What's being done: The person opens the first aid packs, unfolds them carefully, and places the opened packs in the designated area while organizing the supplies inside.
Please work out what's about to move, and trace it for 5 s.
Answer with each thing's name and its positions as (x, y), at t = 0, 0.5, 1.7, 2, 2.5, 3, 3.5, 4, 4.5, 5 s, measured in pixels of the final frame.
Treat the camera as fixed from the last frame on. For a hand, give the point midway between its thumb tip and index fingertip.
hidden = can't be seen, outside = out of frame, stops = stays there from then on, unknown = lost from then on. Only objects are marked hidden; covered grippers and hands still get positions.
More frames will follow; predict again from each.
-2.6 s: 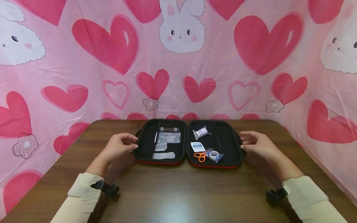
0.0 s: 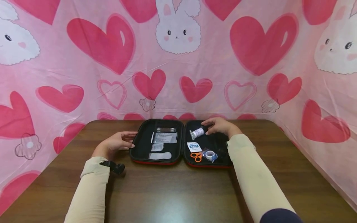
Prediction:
wrapped white gauze roll: (197, 133) (197, 133) (214, 128) (219, 128) (221, 130) (217, 131) (212, 129) (206, 129) (202, 128) (201, 127)
right hand: (204, 129) (202, 134) (218, 127) (224, 127) (226, 128) (222, 130) (217, 129) (212, 130) stops

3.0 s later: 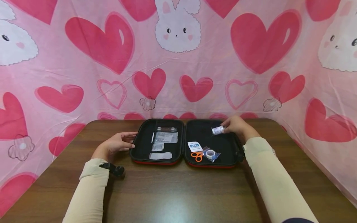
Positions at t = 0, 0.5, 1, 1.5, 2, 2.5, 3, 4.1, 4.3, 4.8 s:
wrapped white gauze roll: (218, 131) (213, 129) (207, 129) (203, 128) stops
right hand: (223, 130) (218, 129) (213, 129) (212, 127) (212, 127) (215, 128) (217, 127) (211, 146) (211, 150) (209, 156)

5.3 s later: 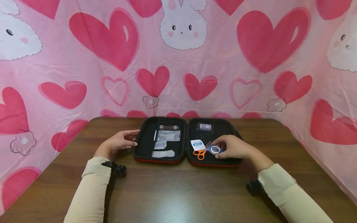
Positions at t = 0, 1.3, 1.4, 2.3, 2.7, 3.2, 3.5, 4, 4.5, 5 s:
tape roll in clear wrapper: (215, 150) (228, 137) (229, 136) (219, 141) (216, 140) (216, 139) (214, 139) (213, 139) (212, 138) (210, 139)
right hand: (215, 152) (232, 137) (233, 137) (222, 141) (220, 140) (222, 139) (221, 138) (221, 139) (219, 138) (217, 137)

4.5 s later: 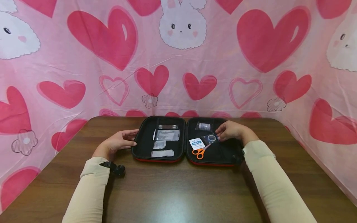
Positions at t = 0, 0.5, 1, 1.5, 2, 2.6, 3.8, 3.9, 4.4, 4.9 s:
white and blue wipe packet: (196, 144) (196, 144) (196, 144) (196, 144) (196, 144) (196, 144) (200, 142) (200, 142) (203, 140) (209, 138)
right hand: (218, 138) (216, 137) (218, 136) (215, 133) (207, 134) (196, 139) (202, 139) (203, 138) (207, 137) (213, 134)

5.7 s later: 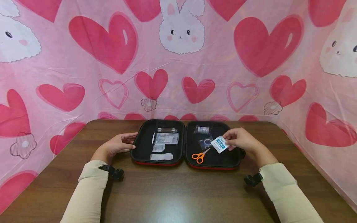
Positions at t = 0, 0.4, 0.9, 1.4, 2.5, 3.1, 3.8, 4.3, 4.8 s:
white and blue wipe packet: (220, 144) (225, 146) (224, 149) (220, 150) (210, 151) (207, 149) stops
right hand: (225, 142) (230, 144) (228, 147) (225, 150) (217, 151) (215, 152) (217, 150) (214, 150) (203, 156)

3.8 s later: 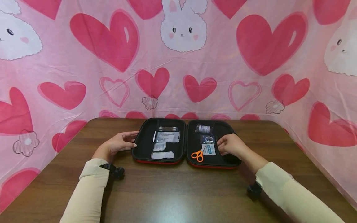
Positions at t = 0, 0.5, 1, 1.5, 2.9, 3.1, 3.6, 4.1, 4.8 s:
orange-handled scissors: (200, 154) (200, 154) (200, 154) (197, 154) (208, 151) (210, 155) (217, 155) (230, 153) (238, 155)
right hand: (218, 150) (215, 149) (204, 155) (198, 158) (210, 155) (215, 152) (221, 150) (234, 148) (243, 150)

